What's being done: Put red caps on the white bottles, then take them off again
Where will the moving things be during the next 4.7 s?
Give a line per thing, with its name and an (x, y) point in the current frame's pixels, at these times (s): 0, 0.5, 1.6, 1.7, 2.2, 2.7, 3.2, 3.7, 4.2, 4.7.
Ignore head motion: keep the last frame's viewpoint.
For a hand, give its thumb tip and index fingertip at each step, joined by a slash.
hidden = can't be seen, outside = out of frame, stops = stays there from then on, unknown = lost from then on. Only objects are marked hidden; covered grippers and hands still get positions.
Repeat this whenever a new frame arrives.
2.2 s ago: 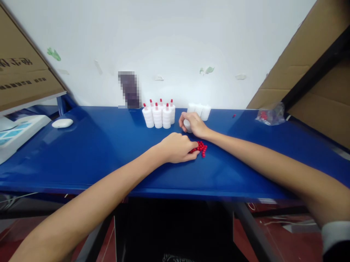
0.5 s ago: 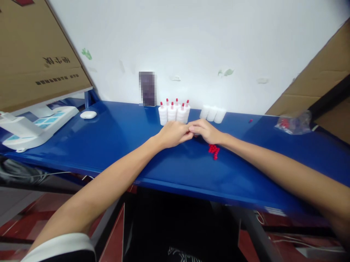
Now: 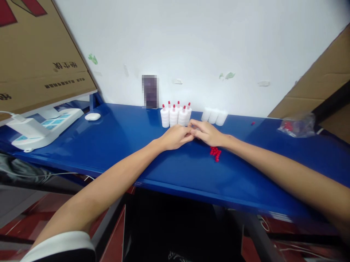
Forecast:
stack of white nozzle tops: (201, 130) (201, 130) hidden hidden (198, 137) (202, 132) stops
left hand: (193, 135)/(188, 141) (190, 126)/(177, 132) (192, 136)/(194, 138) (192, 138)/(192, 138) (193, 134)/(190, 139) (188, 124)/(176, 131) (189, 124)/(176, 131) (191, 122)/(177, 129) (190, 121)/(178, 130) (200, 150)/(186, 147)
right hand: (189, 131)/(190, 133) (195, 118)/(194, 129) (188, 132)/(195, 141) (189, 135)/(193, 141) (189, 130)/(190, 137) (192, 119)/(191, 130) (195, 121)/(195, 124) (195, 125)/(194, 132) (194, 125)/(191, 132) (195, 120)/(193, 130)

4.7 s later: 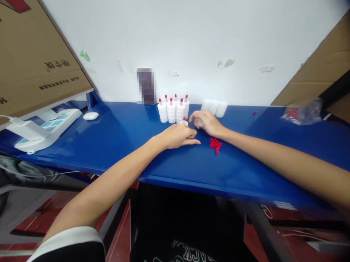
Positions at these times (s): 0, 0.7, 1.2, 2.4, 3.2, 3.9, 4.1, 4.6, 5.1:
small red cap: hidden hidden hidden (187, 141) (189, 142) (186, 120) (189, 123) hidden hidden
left hand: (199, 143)/(186, 142) (191, 122)/(186, 131) (185, 125)/(187, 123) (186, 142)/(187, 143) (186, 144)/(189, 144) (189, 122)/(188, 122) (188, 123)/(190, 122) (187, 122)/(192, 122) (189, 116)/(191, 116)
right hand: (193, 113)/(192, 123) (193, 115)/(192, 124) (193, 114)/(192, 124) (192, 115)/(192, 126) (191, 116)/(192, 127) (188, 130)/(186, 116) (188, 126)/(185, 110) (187, 122)/(182, 107) (187, 115)/(185, 115)

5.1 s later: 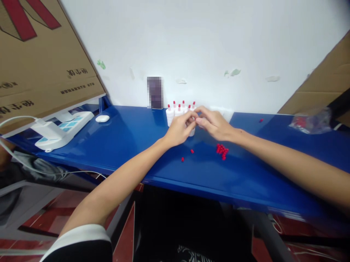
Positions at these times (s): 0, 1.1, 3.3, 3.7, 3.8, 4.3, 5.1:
stack of white nozzle tops: (229, 115) (229, 115) (227, 121) (218, 124) (218, 125) (214, 127) (208, 123)
white nozzle top: (191, 134) (189, 135) (182, 135) stops
white nozzle top: hidden (190, 132) (182, 131) stops
small red cap: hidden (190, 119) (183, 122) (183, 122) (183, 122) (183, 122) hidden
left hand: (197, 121)/(198, 122) (196, 120)/(189, 123) unknown
right hand: (195, 120)/(193, 120) (248, 86)/(249, 85) (227, 108)/(228, 109) (216, 115)/(217, 113) (214, 116)/(215, 115) (207, 120)/(209, 127) (196, 126)/(200, 129)

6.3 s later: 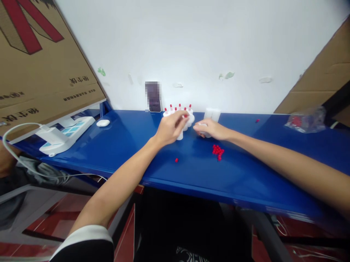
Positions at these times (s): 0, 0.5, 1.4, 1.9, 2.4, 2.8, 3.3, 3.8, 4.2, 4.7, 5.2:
white nozzle top: (190, 118) (180, 126) (178, 127) (178, 127) (178, 127) (178, 127) (178, 127) (178, 127) (178, 127) (178, 127) (174, 126)
white nozzle top: hidden hidden (206, 122) (205, 124) (204, 124) (206, 126) (207, 127) (200, 121) (194, 117) (175, 115) (173, 121)
small red cap: (184, 116) (181, 118) (178, 121) hidden hidden hidden hidden hidden hidden hidden hidden
small red cap: (177, 160) (177, 160) hidden hidden hidden (199, 122) (196, 118) (192, 114) (189, 111) (180, 113) (172, 114)
left hand: (186, 118)/(188, 117) (180, 118)/(180, 121) (186, 152)/(174, 158) (203, 115)/(207, 115) (199, 120)/(203, 120) (203, 123)/(203, 123) (203, 126)/(206, 125) (203, 131)/(206, 126) (193, 112)/(191, 114) (184, 112)/(178, 116) (175, 116)/(170, 119)
right hand: (192, 126)/(202, 135) (193, 133)/(198, 134) (196, 126)/(203, 130) (192, 125)/(199, 131) (195, 126)/(203, 133) (196, 128)/(201, 132) (196, 133)/(202, 135) (199, 128)/(207, 135) (201, 119)/(205, 133) stops

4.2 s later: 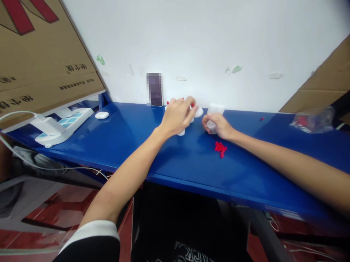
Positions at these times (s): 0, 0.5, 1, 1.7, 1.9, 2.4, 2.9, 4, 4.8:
white nozzle top: (182, 133) (182, 133) (175, 130) (173, 127) stops
white nozzle top: (180, 128) (180, 128) (175, 126) (172, 123) stops
white nozzle top: (180, 122) (180, 122) (175, 120) (172, 118) stops
white nozzle top: (198, 111) (178, 108) (175, 115) (174, 114) stops
small red cap: (193, 106) (183, 107) (174, 108) (172, 106) stops
left hand: (197, 106)/(194, 108) (187, 106)/(181, 110) (177, 111)/(172, 114) (176, 104)/(175, 105) (199, 115)/(198, 117) (216, 149)/(221, 151) (223, 156)/(223, 151) (221, 156)/(226, 158) (221, 159)/(227, 166)

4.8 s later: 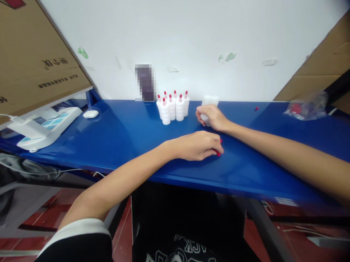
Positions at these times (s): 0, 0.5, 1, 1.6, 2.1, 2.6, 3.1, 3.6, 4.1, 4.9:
white nozzle top: hidden hidden hidden (202, 115) hidden hidden hidden (194, 130) stops
small red cap: hidden hidden hidden (201, 110) hidden hidden hidden (196, 125) stops
left hand: (216, 152)/(222, 160) (220, 157)/(224, 163) (208, 118)/(213, 120) (198, 110)/(202, 110) (195, 114)/(203, 115) (196, 116)/(204, 116) (195, 116)/(203, 116) (191, 126)/(198, 127) (198, 116)/(205, 110) (199, 120)/(204, 119)
right hand: (195, 107)/(202, 121) (195, 107)/(201, 121) (197, 102)/(201, 120) (195, 113)/(201, 126) (196, 111)/(203, 127) (196, 113)/(199, 123) (195, 113)/(197, 117) (198, 109)/(197, 119) (196, 113)/(193, 114) (199, 119)/(196, 116)

